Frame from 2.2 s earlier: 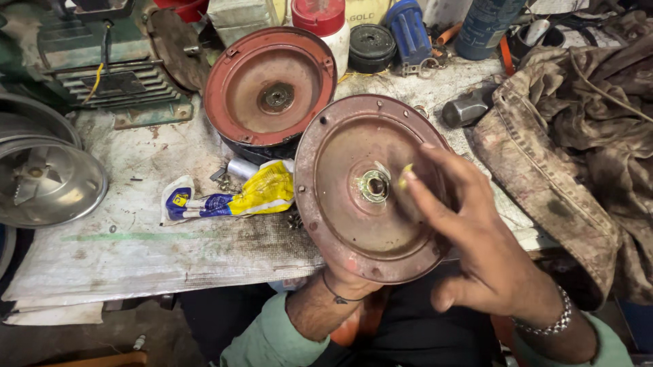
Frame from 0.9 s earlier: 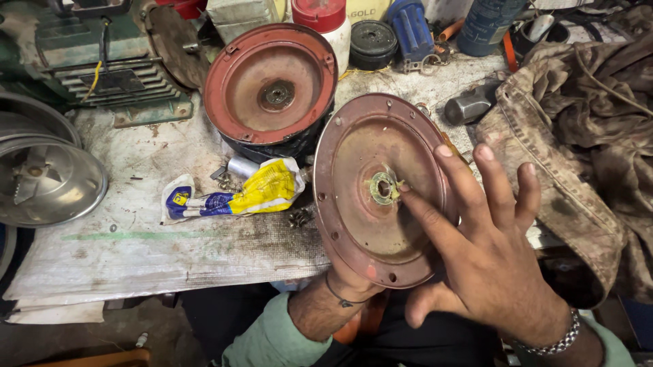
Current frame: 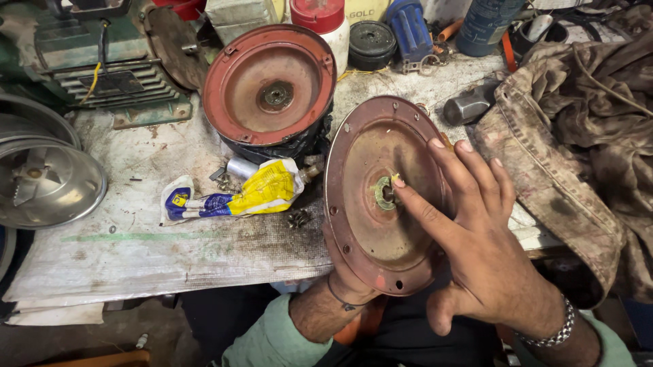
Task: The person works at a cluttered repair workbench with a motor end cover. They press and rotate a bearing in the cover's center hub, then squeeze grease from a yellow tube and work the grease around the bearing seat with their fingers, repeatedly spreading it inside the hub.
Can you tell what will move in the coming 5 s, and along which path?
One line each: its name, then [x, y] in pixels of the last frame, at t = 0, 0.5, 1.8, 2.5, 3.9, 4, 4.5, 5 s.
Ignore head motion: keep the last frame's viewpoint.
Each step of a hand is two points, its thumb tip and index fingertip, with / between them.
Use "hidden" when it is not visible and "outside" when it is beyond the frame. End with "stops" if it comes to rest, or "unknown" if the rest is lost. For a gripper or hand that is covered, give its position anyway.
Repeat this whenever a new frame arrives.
reddish-brown motor end cover with bolt holes and center bearing: [387, 194] [385, 195] [383, 195] [398, 203] [388, 196] [387, 196] [384, 190] [385, 171]
left hand: [363, 206]/[409, 186] [389, 220]/[403, 209] [376, 230]/[399, 193] [393, 216]/[417, 179] [419, 254]/[405, 181] [418, 248]/[407, 180] [412, 242]/[395, 171] [298, 181]/[356, 145]
right hand: [438, 334]/[402, 185] [411, 339]/[397, 191] [499, 302]/[423, 204] [494, 264]/[424, 196] [424, 314]/[407, 187] [423, 313]/[404, 187] [422, 291]/[401, 178] [409, 262]/[407, 162]

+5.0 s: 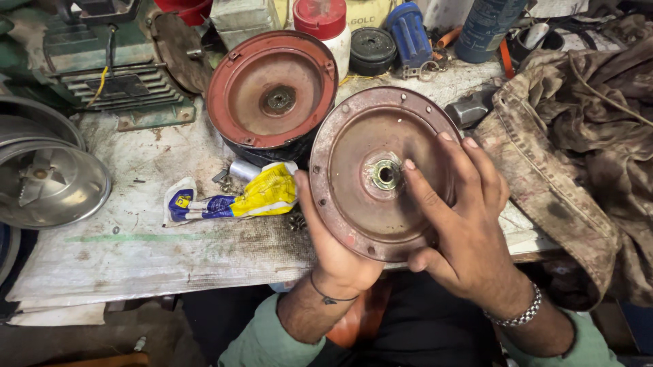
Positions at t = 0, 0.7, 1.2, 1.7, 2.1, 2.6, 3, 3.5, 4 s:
reddish-brown motor end cover with bolt holes and center bearing: [386, 174] [397, 174] [396, 177] [378, 171] [379, 168] [374, 184] [374, 193] [378, 205] [380, 212]
left hand: [299, 184]/[357, 149] [321, 177]/[368, 149] [332, 163]/[371, 148] [338, 126]/[337, 128] [352, 111]/[342, 112] [332, 175]/[329, 123] [345, 180]/[346, 144] [353, 205]/[351, 166] [359, 219]/[363, 182]
right hand: [409, 264]/[407, 165] [397, 250]/[399, 160] [427, 220]/[419, 152] [408, 199]/[430, 144] [394, 210]/[420, 144] [415, 205]/[412, 150] [408, 215]/[394, 172] [410, 229]/[400, 179] [411, 232]/[404, 183]

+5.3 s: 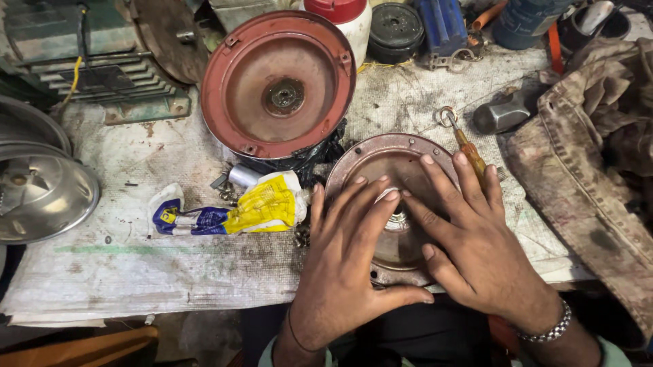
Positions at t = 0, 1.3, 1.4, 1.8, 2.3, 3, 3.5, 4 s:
reddish-brown motor end cover with bolt holes and center bearing: [396, 210] [396, 200] [399, 198] [415, 193] [412, 192] [413, 190] [410, 182] [410, 177]
left hand: [429, 301]/[394, 193] [371, 276]/[379, 250] [387, 272]/[389, 250] [429, 263]/[418, 233] [415, 257]/[409, 230] [430, 256]/[416, 226] [426, 245]/[410, 215] [421, 241]/[412, 213]
right hand: [427, 251]/[405, 194] [503, 342]/[461, 221] [476, 340]/[462, 226] [448, 305]/[473, 225] [459, 326]/[484, 220] [470, 293]/[477, 225] [502, 312]/[481, 243] [450, 295]/[462, 223]

